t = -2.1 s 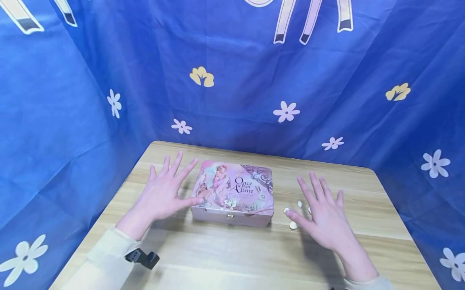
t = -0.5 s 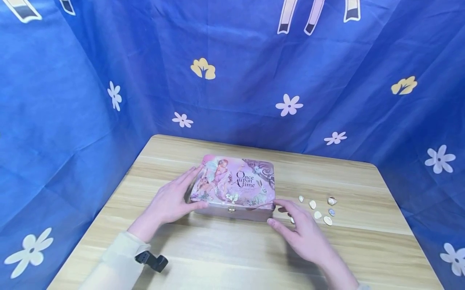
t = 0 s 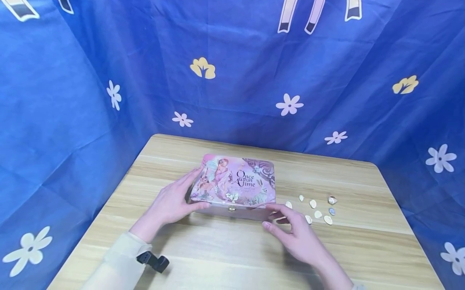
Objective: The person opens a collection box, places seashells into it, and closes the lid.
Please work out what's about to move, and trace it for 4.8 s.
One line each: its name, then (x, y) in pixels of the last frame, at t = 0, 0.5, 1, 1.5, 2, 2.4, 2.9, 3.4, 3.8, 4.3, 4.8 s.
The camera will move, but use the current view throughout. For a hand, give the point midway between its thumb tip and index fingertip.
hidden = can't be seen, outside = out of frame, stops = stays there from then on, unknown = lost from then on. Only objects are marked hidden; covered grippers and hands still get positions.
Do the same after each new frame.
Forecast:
left hand: (193, 186) (193, 186) (195, 186) (198, 190) (198, 191) (199, 191) (199, 191) (198, 192) (199, 189) (199, 192) (200, 193)
right hand: (252, 217) (242, 224) (227, 226) (220, 225) (219, 222) (217, 223) (216, 220) (215, 218) (216, 216) (217, 218) (216, 214)

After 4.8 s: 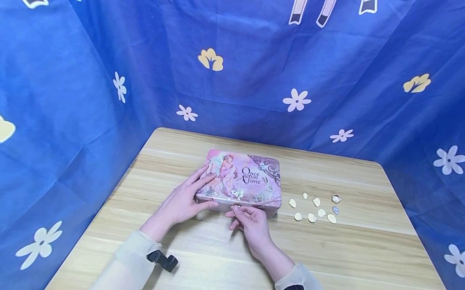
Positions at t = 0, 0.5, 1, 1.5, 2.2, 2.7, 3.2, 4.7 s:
left hand: (204, 190) (204, 190) (204, 187) (204, 185) (203, 182) (199, 175) (198, 164) (199, 148)
right hand: (220, 210) (220, 209) (219, 207) (220, 207) (219, 205) (222, 201) (229, 190) (285, 164)

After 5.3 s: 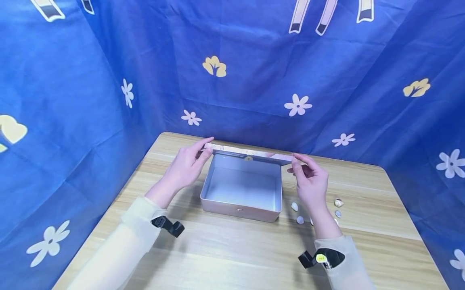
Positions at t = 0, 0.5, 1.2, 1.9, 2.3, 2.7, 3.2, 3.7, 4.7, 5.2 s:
pink tin box with hinged lid: (243, 182) (244, 178) (243, 172) (244, 169) (244, 168) (244, 167) (244, 166) (243, 167) (243, 172) (243, 174)
left hand: (200, 143) (197, 139) (199, 124) (201, 132) (203, 135) (205, 139) (206, 135) (203, 135) (202, 140) (203, 141)
right hand: (282, 158) (281, 152) (281, 138) (275, 142) (273, 144) (270, 146) (268, 144) (269, 144) (267, 148) (267, 150)

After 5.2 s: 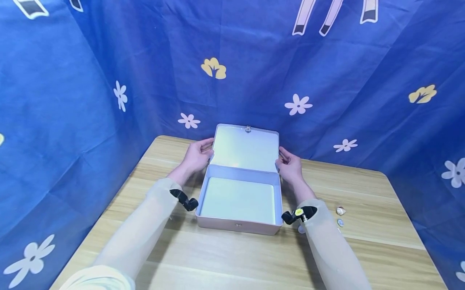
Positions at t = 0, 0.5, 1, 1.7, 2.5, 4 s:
left hand: (201, 144) (200, 148) (200, 152) (200, 150) (198, 150) (199, 190)
right hand: (266, 154) (265, 157) (265, 160) (264, 160) (270, 161) (281, 191)

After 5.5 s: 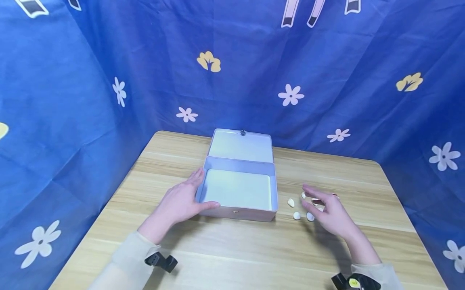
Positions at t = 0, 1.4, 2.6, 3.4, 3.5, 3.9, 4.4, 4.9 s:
small white seashell: (291, 202) (291, 203) (294, 195) (291, 187) (288, 186) (279, 182) (265, 181) (251, 181)
right hand: (291, 195) (281, 202) (282, 199) (279, 191) (277, 190) (266, 187) (253, 185) (239, 185)

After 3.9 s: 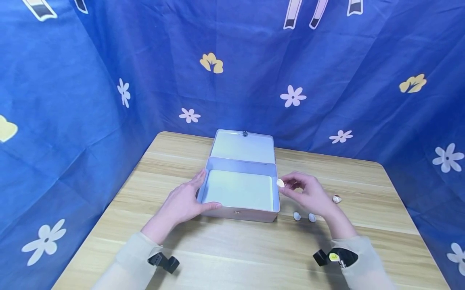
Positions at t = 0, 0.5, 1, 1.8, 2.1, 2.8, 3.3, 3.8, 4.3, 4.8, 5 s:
small white seashell: (280, 183) (267, 182) (253, 181) (237, 179) (233, 179) (237, 184) (239, 188) stops
right hand: (268, 187) (254, 185) (241, 185) (225, 182) (221, 183) (221, 180) (223, 179) (234, 176) (261, 175) (286, 180) (290, 182)

